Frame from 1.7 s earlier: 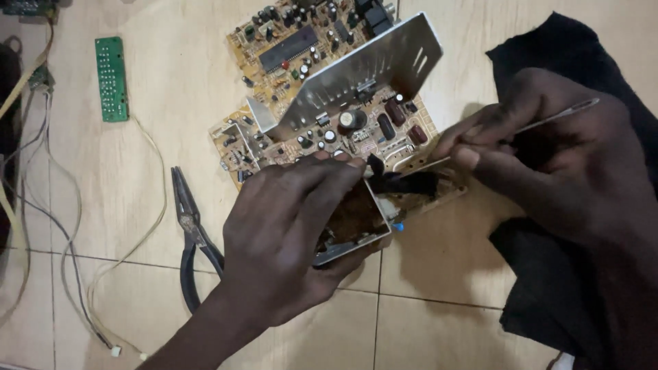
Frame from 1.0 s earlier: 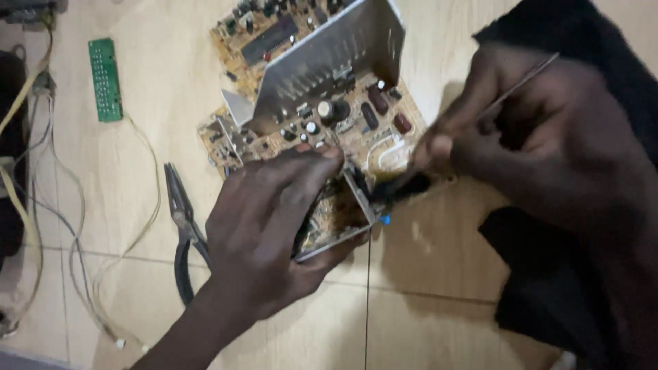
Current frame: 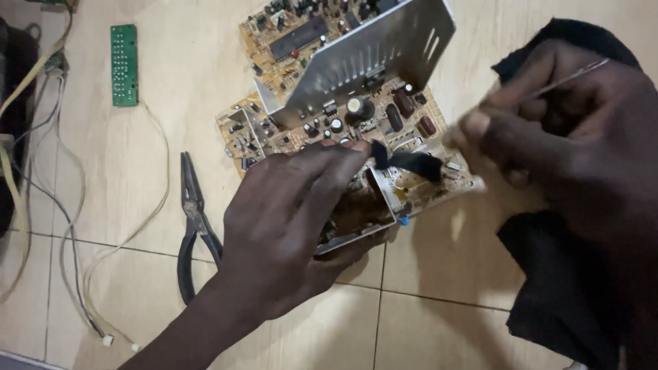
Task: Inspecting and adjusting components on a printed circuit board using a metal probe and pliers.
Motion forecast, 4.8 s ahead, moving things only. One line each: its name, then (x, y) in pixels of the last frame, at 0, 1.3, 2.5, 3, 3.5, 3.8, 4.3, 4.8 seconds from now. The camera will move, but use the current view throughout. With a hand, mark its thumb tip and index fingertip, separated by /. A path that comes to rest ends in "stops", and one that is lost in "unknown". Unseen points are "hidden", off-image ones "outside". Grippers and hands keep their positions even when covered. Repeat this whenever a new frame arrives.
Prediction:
tan circuit board with metal heat sinks: (337, 118) (309, 106) (318, 115) (314, 119) (313, 124) (316, 119) stops
long metal needle probe: (524, 99) (473, 122) (490, 137) (488, 136) (494, 133) (530, 104) (515, 110) (512, 115)
small black cloth strip: (408, 162) (365, 155) (386, 179) (386, 182) (380, 187) (392, 164) (386, 146) (386, 160)
left hand: (378, 231)/(361, 152) (373, 221)/(323, 130) (375, 217)/(338, 143) (379, 225)/(335, 145) (381, 229)/(337, 147) (377, 221)/(338, 146) stops
right hand: (466, 117)/(485, 141) (438, 124)/(468, 130) (466, 137)/(474, 161) (466, 139)/(487, 167) (467, 134)/(475, 167) (486, 115)/(507, 125) (508, 99)/(525, 111) (479, 111)/(496, 128)

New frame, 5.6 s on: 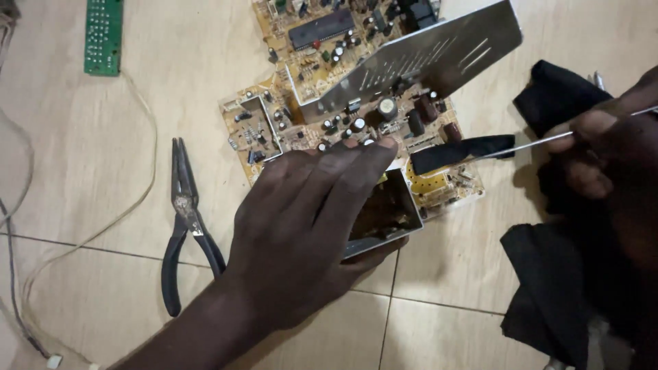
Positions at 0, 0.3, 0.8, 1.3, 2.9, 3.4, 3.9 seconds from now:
tan circuit board with metal heat sinks: (356, 115) (359, 115) (356, 117) (358, 117) (360, 118) (342, 114) (352, 127)
long metal needle probe: (565, 135) (532, 148) (558, 156) (565, 154) (567, 169) hidden hidden
small black cloth strip: (461, 151) (446, 174) (447, 174) (450, 182) (436, 177) stops
left hand: (411, 231)/(390, 145) (412, 228)/(392, 146) (409, 228)/(389, 148) (414, 225)/(394, 149) (416, 225)/(394, 146) (408, 239)/(372, 140) outside
right hand: (579, 116)/(554, 157) (510, 148)/(525, 152) (552, 141)/(568, 147) (535, 141)/(569, 144) (539, 164)/(572, 165) unknown

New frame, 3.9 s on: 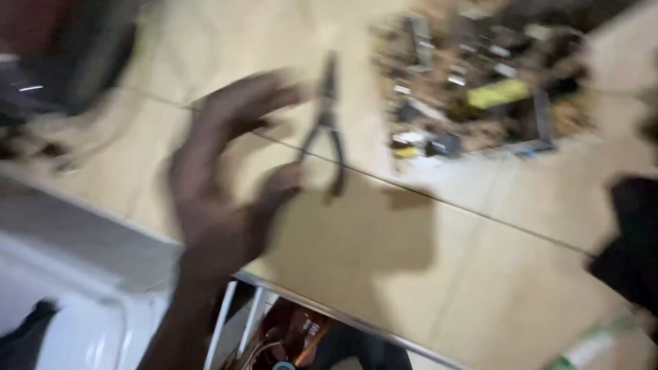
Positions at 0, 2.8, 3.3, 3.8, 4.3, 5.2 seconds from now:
tan circuit board with metal heat sinks: (483, 57) (483, 57) (496, 50) (450, 78) (474, 101) (496, 80)
long metal needle probe: hidden hidden hidden (652, 29) outside hidden
left hand: (301, 176)/(278, 82) outside (442, 177)/(474, 164) (361, 187)/(389, 181) (389, 213)/(430, 216) (395, 198)/(447, 184)

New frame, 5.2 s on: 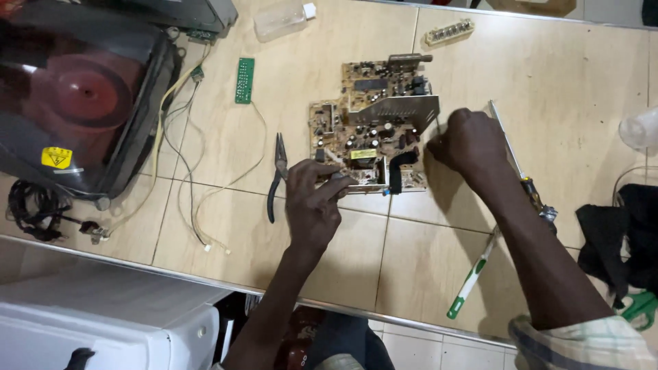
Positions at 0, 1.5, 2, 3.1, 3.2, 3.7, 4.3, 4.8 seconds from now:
tan circuit board with metal heat sinks: (372, 127) (378, 117) (378, 117) (377, 114) stops
long metal needle probe: hidden (455, 157) (449, 139) (434, 149) (422, 150) (425, 151) (422, 158) (412, 158)
long metal needle probe: hidden (384, 140) (381, 148) (380, 149) (381, 148) (381, 157) (378, 151) (377, 150)
small black cloth strip: (397, 168) (397, 168) (398, 153) (398, 142) stops
left hand: (328, 189)/(351, 179) (394, 136)/(392, 141) (364, 168)/(390, 149) (380, 139)/(393, 140) (379, 139)/(393, 139) (385, 142)/(394, 147) (377, 137)/(392, 146) (372, 138)/(390, 143)
right hand: (438, 144)/(457, 141) (438, 162)/(437, 157) (441, 142)/(433, 155) (434, 153)/(422, 158) (428, 164)/(419, 162) (425, 172)/(418, 166) (427, 179)/(415, 164) (414, 176)/(405, 161)

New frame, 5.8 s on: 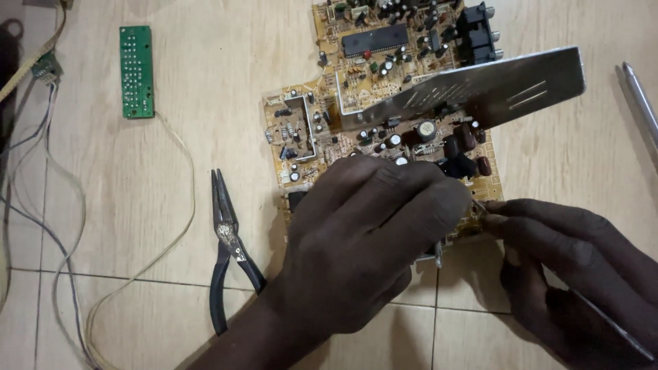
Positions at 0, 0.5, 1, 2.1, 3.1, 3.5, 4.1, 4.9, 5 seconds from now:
tan circuit board with metal heat sinks: (389, 127) (386, 129) (386, 131) (397, 131) (414, 131) (415, 130) (420, 129) (425, 127) (419, 126)
long metal needle probe: (555, 277) (555, 268) (540, 273) (569, 265) (575, 259) (579, 258) (579, 260) (565, 253) (577, 250)
long metal needle probe: (439, 249) (443, 248) hidden hidden (452, 255) (448, 261) (464, 261) (466, 263) (459, 261)
small black cloth strip: (458, 164) (459, 165) (456, 164) (459, 165) (473, 168) (475, 167) stops
left hand: (414, 203)/(462, 199) (411, 204)/(462, 202) (389, 202)/(459, 202) (417, 216)/(464, 229) (443, 219)/(483, 214) (441, 214)/(481, 207) (473, 199)/(495, 206) (483, 200)/(496, 206) (467, 191)/(491, 205)
right hand: (522, 243)/(492, 224) (528, 238)/(496, 215) (518, 257)/(483, 228) (547, 240)/(515, 221) (554, 230)/(523, 219) (557, 228)/(529, 221) (552, 229)/(520, 222) (547, 222)/(517, 215) (553, 215)/(523, 209)

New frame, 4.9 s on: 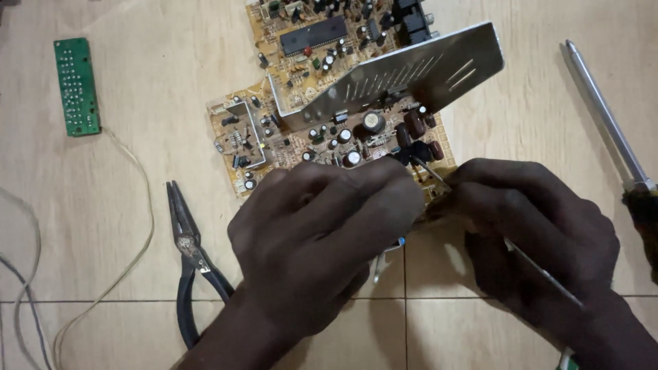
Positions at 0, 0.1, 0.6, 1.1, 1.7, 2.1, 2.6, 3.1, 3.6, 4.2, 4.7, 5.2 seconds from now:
long metal needle probe: (499, 232) (508, 228) (533, 176) (534, 178) (534, 187) (530, 202) (516, 229) (512, 249) (510, 249) (528, 245) (530, 237) (520, 244)
long metal needle probe: (380, 259) (377, 257) (373, 262) (372, 260) (373, 258) (376, 254) (371, 246) (371, 245) (354, 239) (351, 225) stops
small black cloth strip: (413, 154) (411, 153) (406, 152) (409, 158) (415, 182) (415, 182) (416, 184) (420, 191) (419, 196) (426, 208) (439, 207) (431, 207)
left hand: (383, 196)/(412, 197) (372, 188)/(409, 197) (371, 198)/(401, 200) (361, 197)/(402, 202) (367, 200)/(401, 199) (375, 198)/(405, 201) (348, 203)/(402, 194) (340, 214)/(401, 191) (334, 218)/(392, 200) (341, 229)/(391, 196) (336, 234)/(390, 195) (336, 238)/(387, 194)
right hand: (480, 203)/(454, 200) (483, 196)/(459, 193) (525, 157)/(490, 167) (514, 156)/(477, 172) (535, 172)/(493, 186) (502, 186)/(467, 199) (478, 198)/(451, 195) (478, 211)/(443, 231) (472, 214)/(438, 226) (491, 216)/(462, 215) (500, 209)/(466, 216) (476, 205)/(449, 203)

